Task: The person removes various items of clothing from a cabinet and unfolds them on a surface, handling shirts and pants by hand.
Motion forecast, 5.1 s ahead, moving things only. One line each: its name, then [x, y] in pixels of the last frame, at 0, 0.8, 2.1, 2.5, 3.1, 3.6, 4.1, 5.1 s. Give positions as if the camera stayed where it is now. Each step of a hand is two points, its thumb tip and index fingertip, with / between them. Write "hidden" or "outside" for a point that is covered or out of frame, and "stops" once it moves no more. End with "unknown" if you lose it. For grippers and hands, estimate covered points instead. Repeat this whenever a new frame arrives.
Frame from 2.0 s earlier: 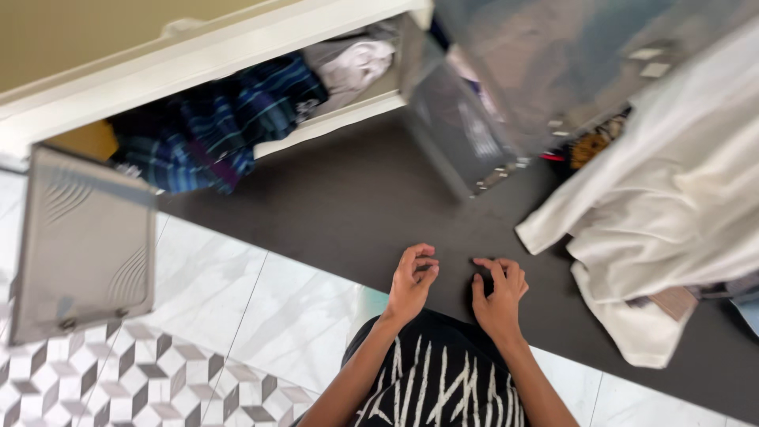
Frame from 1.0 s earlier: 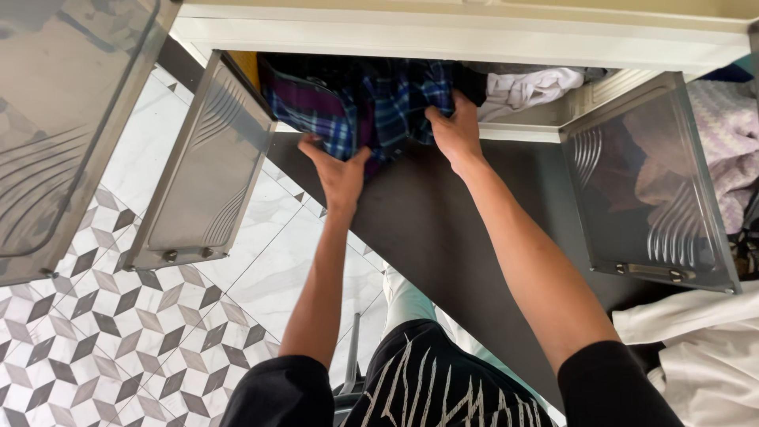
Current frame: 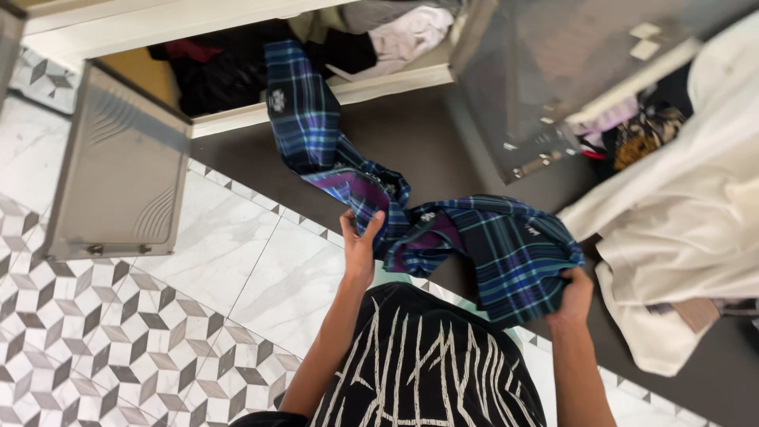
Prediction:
blue plaid garment: [409, 225] [533, 270] outside outside outside hidden hidden hidden
olive green button-up shirt: [311, 24] [311, 24] [311, 24] [311, 24] [311, 24] [311, 24] [311, 24] [355, 75]
gray denim pants: [379, 12] [379, 12] [379, 12] [379, 12] [379, 12] [379, 12] [379, 12] [399, 27]
left hand: [378, 216]/[360, 207] [513, 290]/[522, 272] outside outside [634, 323]/[661, 324] [467, 282]/[472, 276] [402, 256]/[402, 244] [392, 86]/[389, 77]
right hand: [563, 267]/[554, 261] [671, 345]/[666, 324] outside outside [659, 335]/[681, 346] [488, 279]/[485, 275] [409, 244]/[403, 238] [411, 53]/[416, 55]

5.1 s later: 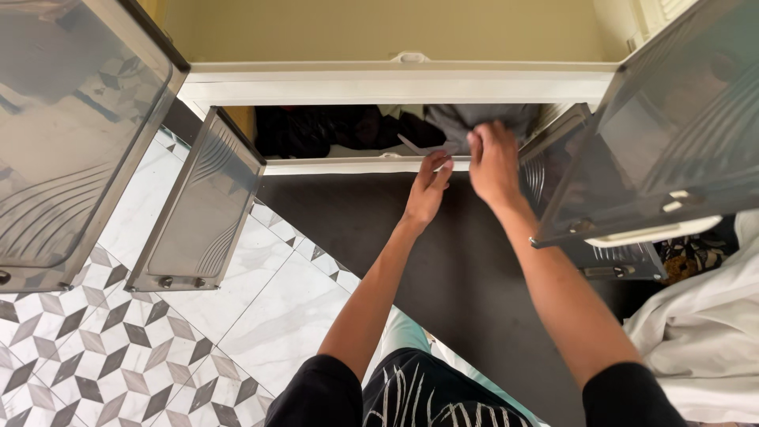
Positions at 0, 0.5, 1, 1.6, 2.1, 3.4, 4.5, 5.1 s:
olive green button-up shirt: [416, 146] [424, 161] [368, 186] [425, 146] [430, 172] [487, 226] [597, 406] outside
gray denim pants: [474, 121] [505, 206] [525, 249] [531, 223] [524, 260] stops
left hand: [450, 163]/[445, 150] [432, 218]/[408, 210] [404, 205]/[411, 195] [433, 164]/[427, 167] [425, 225]/[427, 219] [513, 329]/[499, 326] [543, 403]/[553, 366] [668, 419]/[673, 394]
right hand: [472, 136]/[477, 137] [496, 266]/[502, 274] [542, 278]/[553, 259] [537, 231]/[552, 218] [472, 216]/[486, 173] [584, 179]/[533, 174] outside outside

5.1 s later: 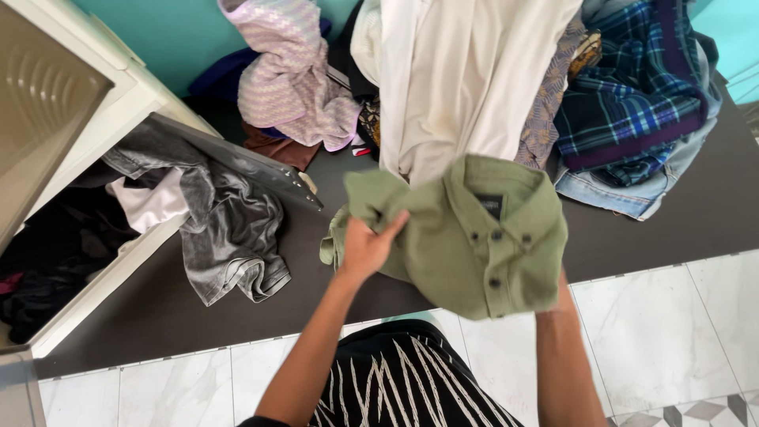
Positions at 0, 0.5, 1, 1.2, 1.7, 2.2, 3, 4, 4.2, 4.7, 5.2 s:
olive green button-up shirt: [463, 237] [478, 167] [431, 82] [430, 73] stops
gray denim pants: [225, 225] [225, 225] [225, 225] [225, 225] [225, 225] [224, 206] [227, 221] [384, 205] [405, 199] [440, 236] [455, 250]
left hand: [405, 216]/[398, 199] [348, 83]/[343, 73] outside [428, 123]/[401, 82] [421, 235]/[414, 207] [293, 268]/[272, 253] [195, 246]/[225, 217] [250, 210]/[273, 194] [261, 194]/[283, 183] [371, 260]/[355, 274] [379, 260]/[379, 249]
right hand: [509, 233]/[517, 226] [648, 155]/[656, 151] outside [457, 99]/[481, 46] [449, 197]/[462, 165] [339, 254]/[335, 231] [352, 285]/[335, 274] [498, 209]/[501, 157] [510, 204]/[557, 143] [476, 270]/[511, 212] [545, 244]/[558, 202]

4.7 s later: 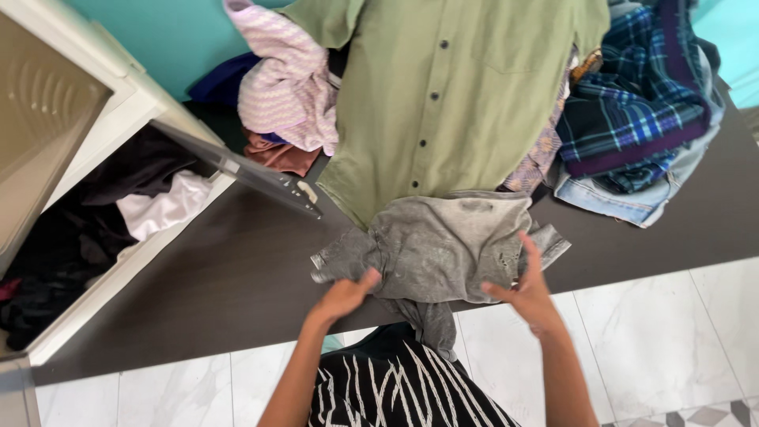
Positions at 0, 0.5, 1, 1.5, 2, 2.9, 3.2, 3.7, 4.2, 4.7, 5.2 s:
gray denim pants: [445, 249] [464, 266] [467, 2] [450, 35] stops
white shirt: [164, 204] [164, 204] [164, 204] [164, 204] [164, 204] [234, 272] [294, 270] [366, 233] [376, 222] [409, 214] [370, 202]
left hand: [375, 273]/[358, 285] [385, 276]/[385, 264] [428, 107]/[397, 62] [370, 238]/[370, 223] [169, 213]/[120, 223] [272, 292]/[283, 276] [273, 278]/[300, 275] [362, 266]/[350, 300] [393, 228]/[397, 206] [338, 177]/[357, 159] [304, 146]/[355, 131]
right hand: [482, 287]/[519, 229] [554, 265]/[568, 223] [529, 46]/outside [398, 222]/[396, 213] [272, 243]/[262, 234] [300, 231]/[294, 227] [372, 242]/[351, 227] [421, 220]/[426, 187] [395, 278]/[392, 255] [485, 237]/[494, 243] [420, 371]/[390, 362]

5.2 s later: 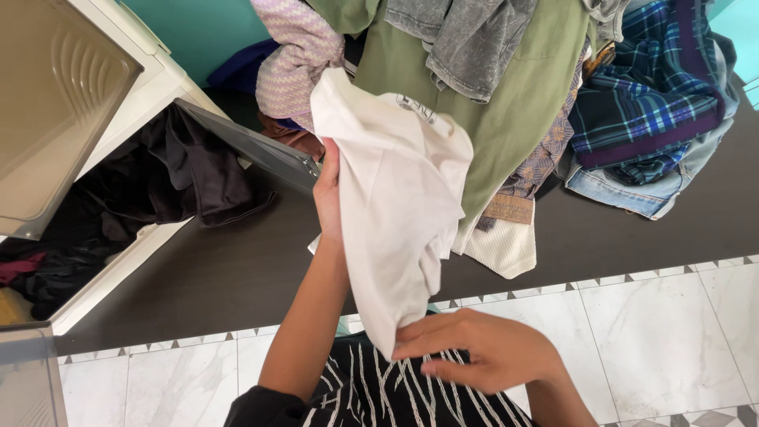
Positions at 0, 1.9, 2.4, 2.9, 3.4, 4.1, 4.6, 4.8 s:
white shirt: [391, 196] [506, 20] [502, 172] stops
left hand: [325, 138]/[378, 123] outside [434, 83]/[418, 51] [410, 179]/[404, 154] [372, 280]/[374, 271] [281, 269]/[274, 262] [255, 216]/[242, 203] [269, 232]/[281, 236]
right hand: [434, 368]/[405, 357] outside [524, 67]/[556, 11] [465, 142]/[477, 109] [403, 260]/[399, 256] [306, 251]/[295, 246] [235, 207]/[247, 162] [238, 205]/[248, 174]

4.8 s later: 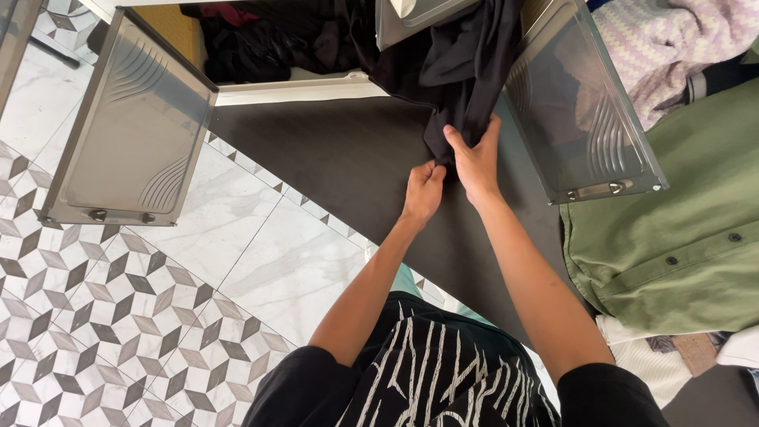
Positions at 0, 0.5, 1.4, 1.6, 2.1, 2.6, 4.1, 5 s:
dark shirt with white text: [463, 71] [460, 88] [452, 129] [449, 142] [448, 183] [495, 238] [519, 257] [585, 344]
charcoal garment with white logo: hidden hidden hidden hidden [333, 37] [400, 72] [431, 50] [431, 50]
left hand: [441, 169]/[447, 182] [438, 151]/[462, 144] [448, 100]/[430, 76] [441, 114]/[428, 90] [390, 134]/[384, 116] [340, 36]/[327, 33] [466, 224]/[449, 200] [541, 312]/[539, 282]
right hand: [449, 127]/[478, 106] [488, 141]/[481, 115] [501, 260]/[490, 238] [522, 304]/[510, 298] [590, 386]/[579, 374] [674, 370]/[667, 351] [570, 308]/[600, 286] [641, 393]/[659, 401]

